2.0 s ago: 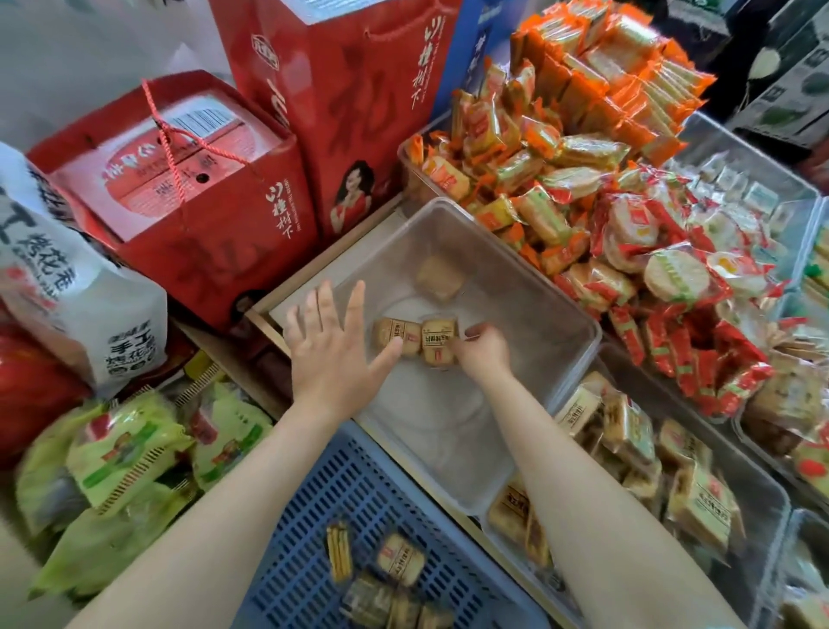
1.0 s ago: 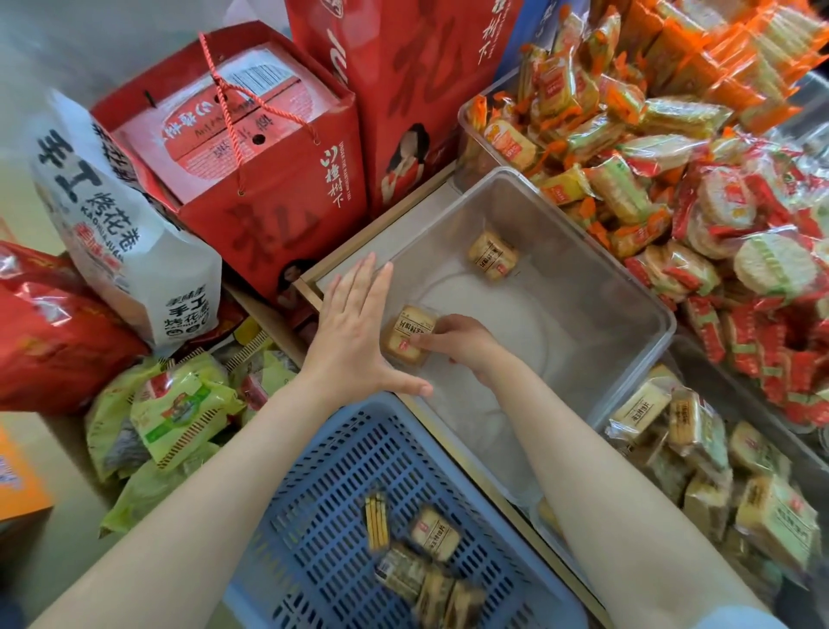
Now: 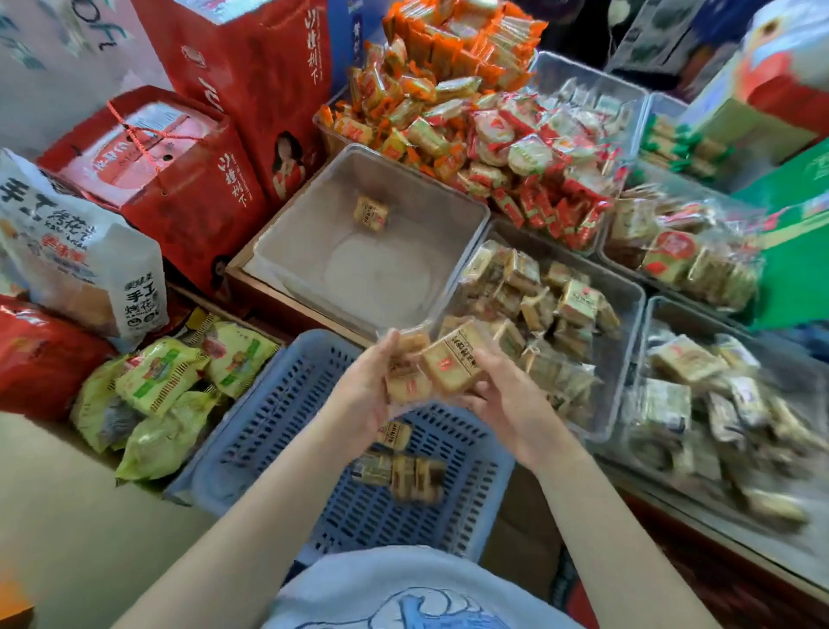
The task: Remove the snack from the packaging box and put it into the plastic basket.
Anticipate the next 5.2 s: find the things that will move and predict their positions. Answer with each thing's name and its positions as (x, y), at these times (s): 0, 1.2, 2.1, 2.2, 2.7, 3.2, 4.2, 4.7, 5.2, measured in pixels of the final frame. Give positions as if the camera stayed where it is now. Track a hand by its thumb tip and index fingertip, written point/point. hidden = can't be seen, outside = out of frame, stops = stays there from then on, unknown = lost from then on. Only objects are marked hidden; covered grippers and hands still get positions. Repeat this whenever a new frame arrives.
wrapped tan biscuit pack: (455, 359) (573, 620) (585, 594) (581, 604) (577, 600) (589, 593) (572, 554) (552, 537) (552, 542)
wrapped tan biscuit pack: (408, 372) (560, 605) (559, 546) (546, 528) (587, 563) (600, 599) (605, 563) (597, 540) (596, 535)
left hand: (396, 336)/(423, 344) (539, 538)/(533, 522) (519, 495)/(505, 468) (508, 474)/(487, 451) (547, 496)/(535, 472) (561, 534)/(552, 512) (584, 547)/(552, 487) (569, 530)/(542, 473) (574, 533)/(551, 480)
right hand: (472, 350)/(456, 332) (555, 535)/(556, 546) (564, 507)/(566, 501) (550, 520)/(552, 514) (560, 519)/(560, 522) (576, 509)/(574, 515) (602, 483)/(586, 494) (576, 496)/(580, 501) (572, 488)/(566, 486)

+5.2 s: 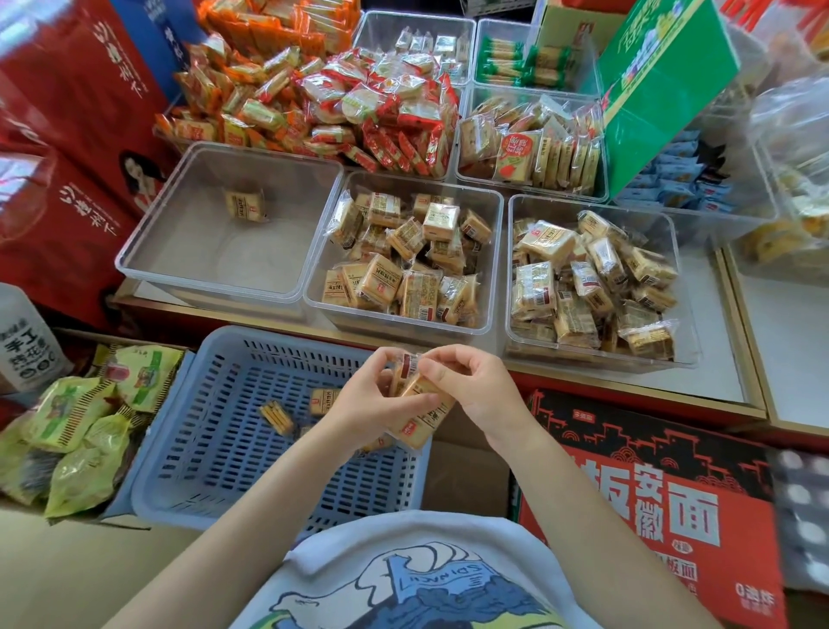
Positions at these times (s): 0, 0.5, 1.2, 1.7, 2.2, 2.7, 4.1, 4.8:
wrapped tan biscuit pack: (421, 412) (434, 390) (447, 352) (424, 308) (430, 284) (455, 249) hidden hidden
wrapped tan biscuit pack: (403, 372) (402, 374) (387, 356) (375, 314) (372, 288) (385, 246) hidden hidden
left hand: (437, 398)/(417, 365) (426, 381)/(411, 369) (389, 350)/(364, 328) (391, 327)/(385, 305) (398, 307)/(378, 277) (390, 261)/(378, 203) (271, 232)/(253, 217) (201, 223)/(156, 213)
right hand: (422, 360)/(420, 361) (445, 340)/(449, 339) (447, 332)/(461, 336) (435, 318)/(431, 295) (426, 292)/(426, 272) (459, 238)/(465, 232) (311, 206)/(330, 198) (256, 215)/(261, 200)

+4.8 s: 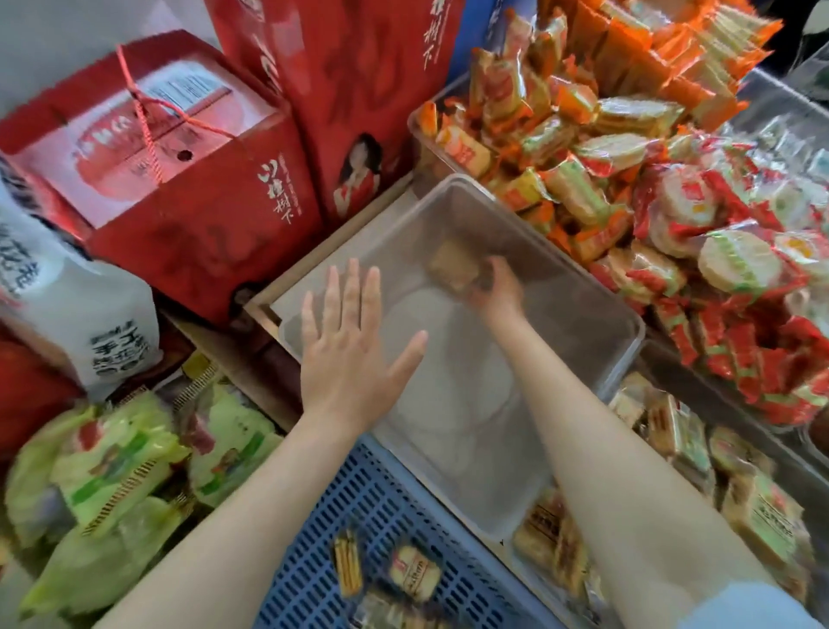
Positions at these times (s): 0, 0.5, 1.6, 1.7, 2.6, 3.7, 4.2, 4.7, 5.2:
wrapped tan biscuit pack: (456, 265) (445, 313) outside outside outside (756, 595) (760, 596) stops
blue plastic basket: (382, 577) (382, 577) (382, 577) (382, 577) (382, 577) (382, 577) (382, 577) (382, 577) outside
left hand: (418, 330)/(364, 268) (423, 338)/(377, 269) outside outside outside (720, 628)/(700, 530) (694, 625)/(667, 529) outside/(557, 598) outside
right hand: (463, 291)/(477, 269) (462, 323)/(466, 326) outside outside outside (786, 608)/(778, 575) (725, 594)/(723, 529) outside (416, 554)/(469, 514)

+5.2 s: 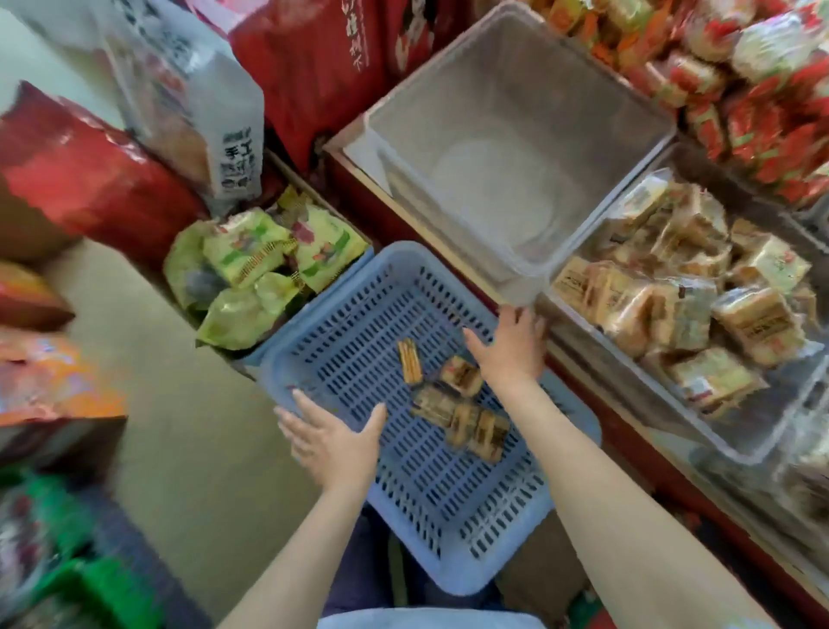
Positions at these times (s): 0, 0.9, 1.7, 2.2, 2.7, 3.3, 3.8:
blue plastic basket: (427, 409) (409, 453) outside outside outside (80, 267) (103, 280)
left hand: (379, 404)/(290, 398) (344, 502)/(253, 504) outside outside outside (14, 262)/outside (69, 278)/(41, 287)
right hand: (466, 327)/(509, 309) (426, 401)/(480, 371) outside/(189, 539) outside outside (64, 223)/(79, 202) (95, 255)/(112, 236)

